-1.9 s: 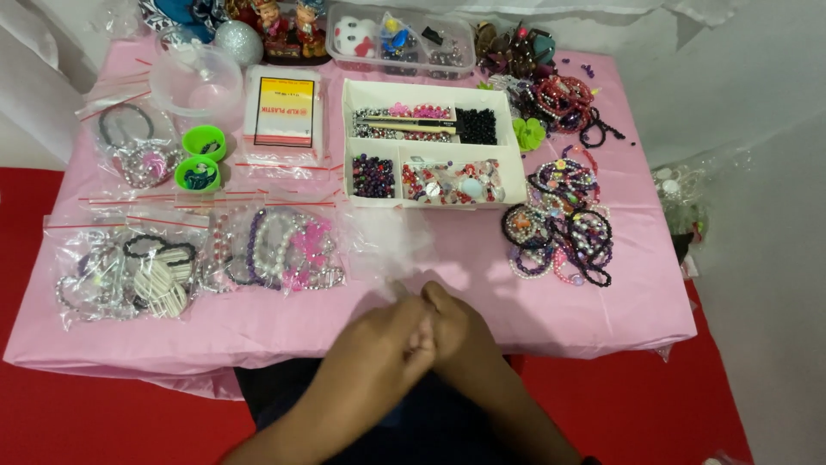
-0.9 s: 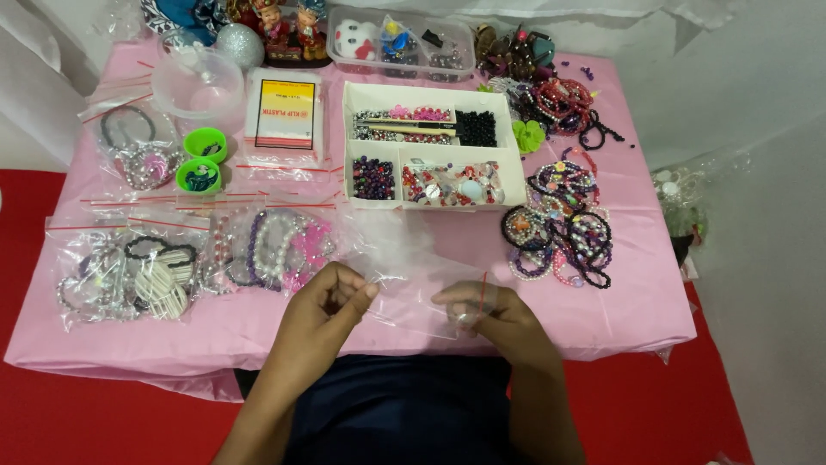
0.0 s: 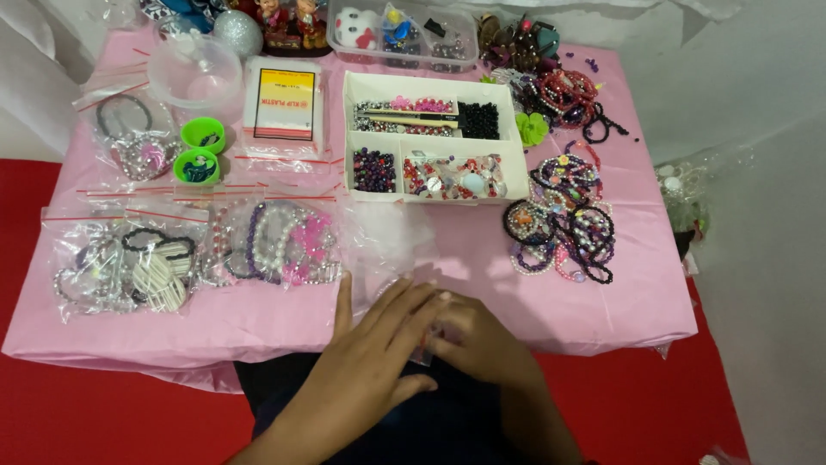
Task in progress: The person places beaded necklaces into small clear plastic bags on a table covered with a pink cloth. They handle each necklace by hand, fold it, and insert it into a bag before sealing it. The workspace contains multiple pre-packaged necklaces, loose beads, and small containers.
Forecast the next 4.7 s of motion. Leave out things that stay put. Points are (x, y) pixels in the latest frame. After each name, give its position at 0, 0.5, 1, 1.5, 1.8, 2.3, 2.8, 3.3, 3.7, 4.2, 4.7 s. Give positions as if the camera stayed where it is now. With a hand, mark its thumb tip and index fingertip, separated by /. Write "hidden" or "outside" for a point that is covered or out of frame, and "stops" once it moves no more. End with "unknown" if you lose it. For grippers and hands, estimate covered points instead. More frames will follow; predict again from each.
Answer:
small clear zip bag with red strip: (394, 316) (396, 309) (391, 300) (383, 254) (402, 259) (402, 259) (402, 259) (402, 259) (402, 259) (399, 272) (406, 265)
black beaded necklace: (586, 252) (586, 252) (586, 252) (580, 241) (598, 233) (583, 253) (605, 223) (572, 260) (521, 252) (555, 262) (536, 246)
purple beaded bracelet: hidden hidden hidden hidden hidden (604, 224) (527, 247) (560, 273) (535, 278) stops
left hand: (432, 385)/(444, 303) (437, 339)/(432, 280) (427, 333)/(421, 276) (412, 311)/(404, 230) (467, 287)/(457, 239) (550, 242)/(549, 237) (521, 235)/(515, 229) (545, 210)/(565, 215) (466, 266)/(475, 256) (428, 321)/(426, 242) (451, 301)/(428, 241)
right hand: (418, 337)/(419, 330) (433, 315)/(426, 323) (432, 320)/(418, 309) (568, 247)/(579, 236) (608, 222)/(607, 212) (608, 211)/(602, 207) (659, 206)/(650, 202) (638, 236)/(633, 229) (597, 224)/(585, 217) (573, 266)/(563, 253) (570, 239)/(556, 227)

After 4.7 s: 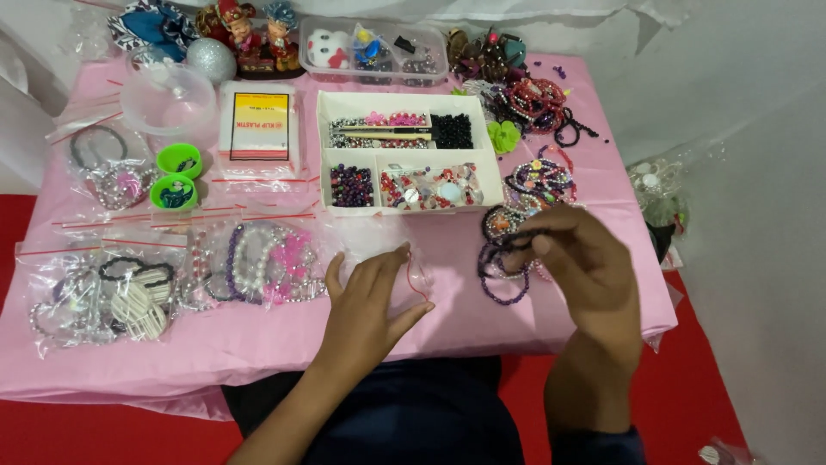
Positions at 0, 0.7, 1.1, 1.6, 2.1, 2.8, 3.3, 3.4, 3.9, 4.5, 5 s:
small clear zip bag with red strip: (385, 275) (389, 277) (399, 290) (411, 299) (422, 313) (424, 321) (415, 320) (415, 321) (412, 313) (419, 286) (415, 303)
black beaded necklace: (506, 249) (469, 257) (461, 266) (451, 268) (449, 267) (429, 290) (417, 314) (416, 315) (412, 311) (420, 289) (413, 311)
left hand: (432, 307)/(406, 250) (434, 303)/(390, 241) (443, 307)/(407, 249) (445, 316)/(426, 265) (419, 295)/(421, 282) (414, 298)/(417, 275) (403, 286)/(402, 263) (404, 288)/(402, 262) (397, 283)/(395, 260) (398, 292)/(395, 290) (401, 288)/(404, 287)
right hand: (538, 240)/(524, 229) (528, 235)/(508, 216) (507, 242)/(489, 224) (490, 235)/(458, 224) (480, 238)/(472, 220) (458, 245)/(451, 230) (429, 273)/(418, 262) (424, 277)/(413, 265) (429, 292)/(412, 273) (451, 252)/(437, 245) (436, 292)/(415, 294)

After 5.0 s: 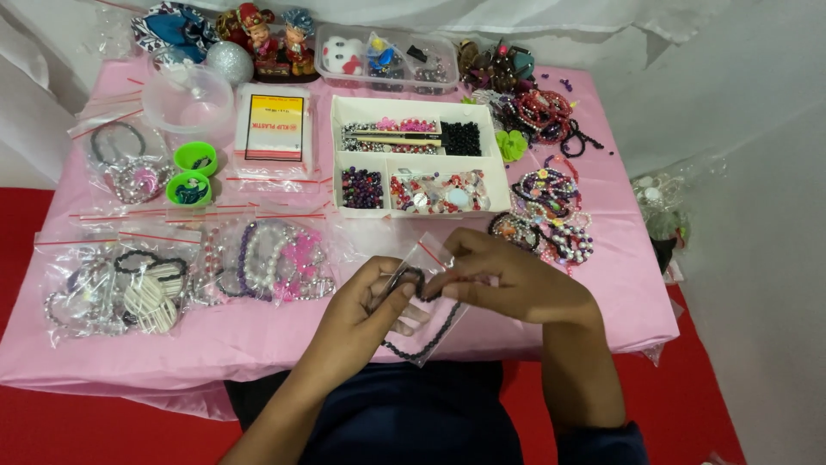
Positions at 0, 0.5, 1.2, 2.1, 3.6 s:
small clear zip bag with red strip: (425, 304) (435, 260) (422, 264) (424, 278) (410, 313)
black beaded necklace: (423, 310) (432, 263) (420, 267) (424, 282) (410, 315)
left hand: (410, 288)/(413, 288) (385, 287)/(384, 271) (369, 274)/(379, 275) (399, 293)/(408, 300) (403, 282)/(421, 262)
right hand: (445, 293)/(425, 295) (477, 248)/(456, 246) (456, 255)/(450, 250) (451, 256)/(440, 271) (435, 277)/(423, 278)

